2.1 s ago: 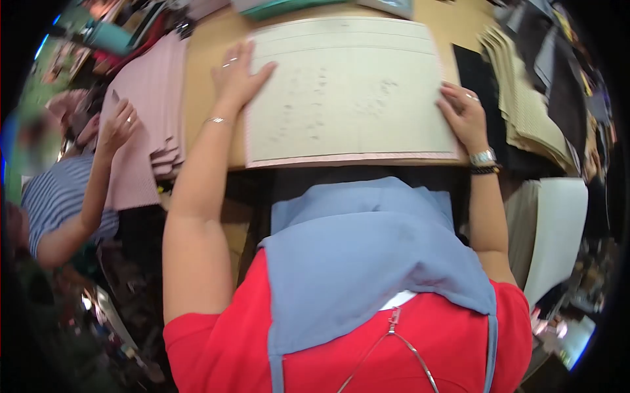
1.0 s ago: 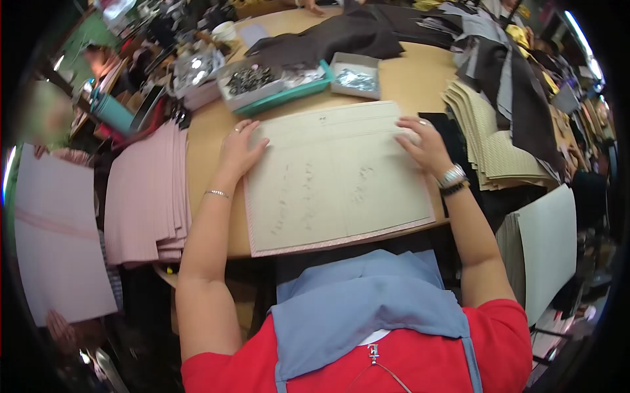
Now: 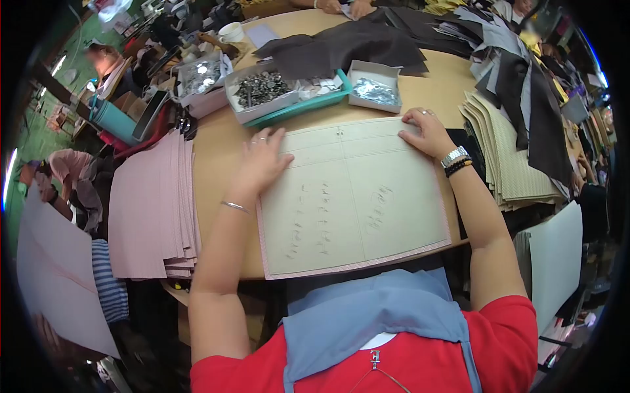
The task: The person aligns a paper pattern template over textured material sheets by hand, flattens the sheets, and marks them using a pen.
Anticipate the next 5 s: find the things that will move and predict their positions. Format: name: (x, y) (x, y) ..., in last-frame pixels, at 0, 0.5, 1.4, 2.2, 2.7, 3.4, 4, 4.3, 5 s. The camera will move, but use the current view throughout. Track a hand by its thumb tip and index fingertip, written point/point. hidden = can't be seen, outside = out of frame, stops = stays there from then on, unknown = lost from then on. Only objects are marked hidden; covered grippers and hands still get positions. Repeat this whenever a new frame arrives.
paper pattern template: (352, 196) (352, 194) (345, 197) hidden hidden (334, 193) hidden hidden (350, 200)
dark brown fabric piece with grey backing: (345, 49) (345, 49) (323, 33) (321, 38) (331, 41) stops
left hand: (290, 157)/(279, 130) (347, 196)/(331, 157) (346, 194)/(329, 155) unknown
right hand: (404, 133)/(409, 121) (406, 128)/(409, 117) (328, 25)/(342, 10) (331, 44)/(340, 32) (336, 76)/(341, 61) (374, 108)/(366, 101) (184, 282)/(176, 284) (196, 290)/(194, 285) (388, 97)/(389, 90)

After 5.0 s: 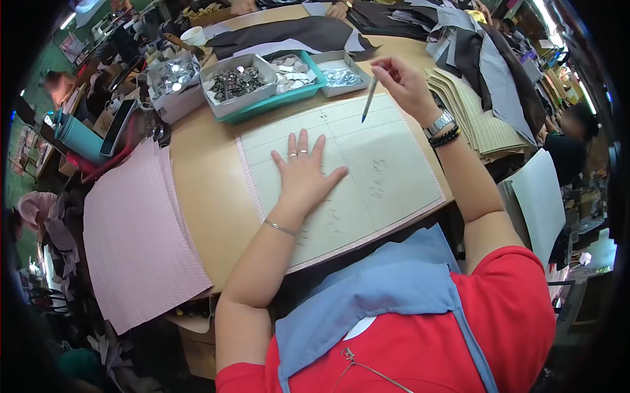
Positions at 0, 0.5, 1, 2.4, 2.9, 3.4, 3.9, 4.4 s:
paper pattern template: (346, 177) (340, 174) (339, 174) (337, 178) (339, 171) (355, 165) (349, 168) (348, 169)
blue ballpoint pen: (370, 96) (332, 92) (256, 113) (267, 88) (348, 91) (431, 89) (411, 88) (409, 89)
left hand: (345, 172)/(319, 136) (344, 172)/(315, 136) (337, 165)/(316, 135) (347, 173)/(319, 135) (344, 173)/(318, 138) (367, 155)/(347, 124) (403, 149)/(387, 112) (402, 149)/(387, 112)
right hand: (375, 71)/(373, 66) (312, 101)/(304, 97) (243, 131)/(245, 128) (260, 103)/(258, 82) (336, 91)/(339, 84) (426, 74)/(413, 74) (396, 91)/(395, 91) (394, 94)/(395, 95)

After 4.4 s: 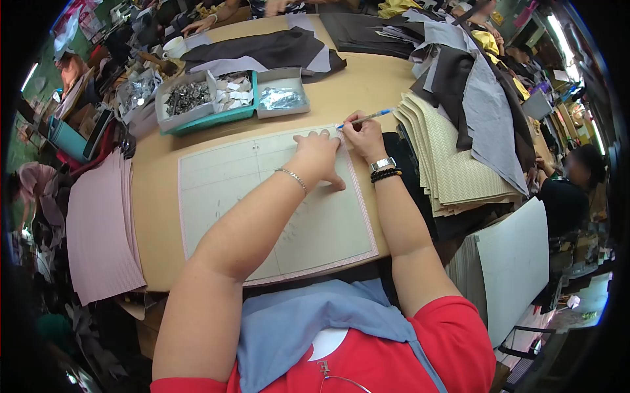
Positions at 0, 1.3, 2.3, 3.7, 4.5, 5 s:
blue ballpoint pen: (363, 119) (268, 128) (276, 123) (288, 196) (226, 283) (225, 285)
left hand: (337, 189)/(331, 144) (244, 221)/(232, 168) (246, 221)/(232, 167) (246, 217)/(232, 169) (248, 216)/(234, 173) (247, 213)/(233, 176)
right hand: (344, 124)/(347, 125) (254, 141)/(259, 139) (260, 137)/(265, 136) (263, 207)/(263, 204) (218, 291)/(212, 287) (217, 290)/(213, 288)

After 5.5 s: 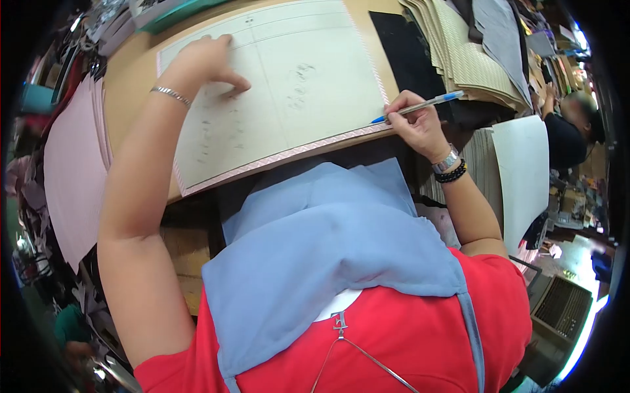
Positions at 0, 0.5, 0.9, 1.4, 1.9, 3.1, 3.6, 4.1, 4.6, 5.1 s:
paper pattern template: (271, 93) (269, 89) (268, 86) (270, 87) (267, 87) (279, 87) (278, 87) (278, 86) (275, 92) (307, 106)
blue ballpoint pen: (417, 106) (415, 113) (402, 111) (396, 99) (392, 97) outside outside outside (313, 3) (392, 55)
pink woven-texture sheet: (290, 153) (290, 153) (290, 153) (290, 153) (290, 153) (290, 153) (290, 153) (290, 153) (290, 153) (185, 129)
left hand: (241, 89)/(224, 39) (239, 91)/(226, 37) (240, 91)/(224, 39) (222, 77)/(202, 47) (177, 76)/(150, 66) (188, 82)/(155, 62) unknown
right hand: (390, 115)/(390, 116) (392, 121)/(394, 120) (380, 124)/(382, 121) (382, 88)/(380, 78) (372, 97)/(377, 80) (254, 10)/(260, 10) (254, 11)/(259, 11) (247, 14)/(253, 12) (285, 2)/(282, 1) (374, 55)/(383, 45)

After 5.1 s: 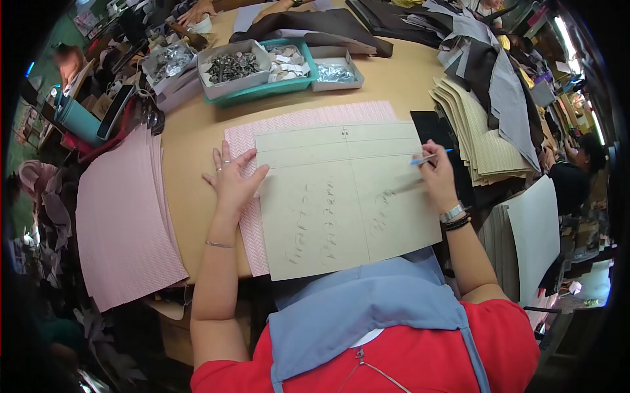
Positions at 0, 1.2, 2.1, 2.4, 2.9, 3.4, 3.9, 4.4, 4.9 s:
paper pattern template: (352, 196) (464, 96) (464, 96) (462, 97) (483, 81) (343, 59) stops
blue ballpoint pen: (431, 156) (420, 166) (417, 163) (523, 132) (542, 121) (442, 98) (439, 154) stops
pink woven-texture sheet: (251, 211) (328, 185) (343, 176) (342, 177) (336, 179) (337, 179) (339, 182) (340, 182) (415, 196)
stack of cream woven-texture sheets: (482, 136) (482, 136) (482, 136) (482, 136) (482, 136) (482, 136) (482, 136) (488, 148) (488, 145)
left hand: (267, 171)/(252, 153) (235, 155)/(237, 145) (250, 159)/(244, 147) (250, 159)/(243, 146) (248, 162)/(237, 148) (251, 161)/(241, 149) (243, 156)/(233, 140) (236, 153)/(223, 135) (372, 129)/(361, 95)
right hand: (418, 157)/(424, 147) (410, 166)/(417, 155) (417, 168)/(426, 156) (522, 122)/(539, 133) (549, 102)/(545, 99) (441, 86)/(457, 74) (457, 159)/(452, 146) (507, 167)/(503, 167) (512, 153)/(499, 153)

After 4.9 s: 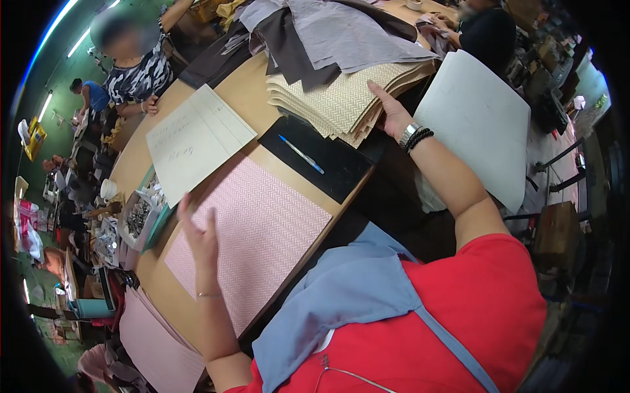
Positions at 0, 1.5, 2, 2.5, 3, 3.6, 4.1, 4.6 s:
blue ballpoint pen: (301, 154) (301, 154) (301, 154) (301, 154) (301, 154) (301, 154) (301, 154) (290, 145)
pink woven-texture sheet: (251, 236) (251, 236) (251, 236) (251, 236) (251, 236) (251, 236) (251, 236) (241, 244)
stack of cream woven-texture sheets: (345, 96) (339, 105) (352, 92) (453, 54) (487, 102) (480, 92) (471, 100) (471, 100)
left hand: (211, 209)/(187, 194) (292, 119)/(296, 117) (262, 136)/(266, 123) (400, 25)/(395, 17) (433, 79)/(421, 69) (443, 75)/(420, 54) (330, 171)/(329, 152) (175, 265)/(162, 266)
right hand: (368, 83)/(365, 89) (396, 73)/(385, 73) (422, 64)/(403, 57) (538, 53)/(521, 32) (510, 138)/(500, 135) (514, 137)/(501, 128) (403, 181)/(393, 174) (298, 160)/(296, 142)

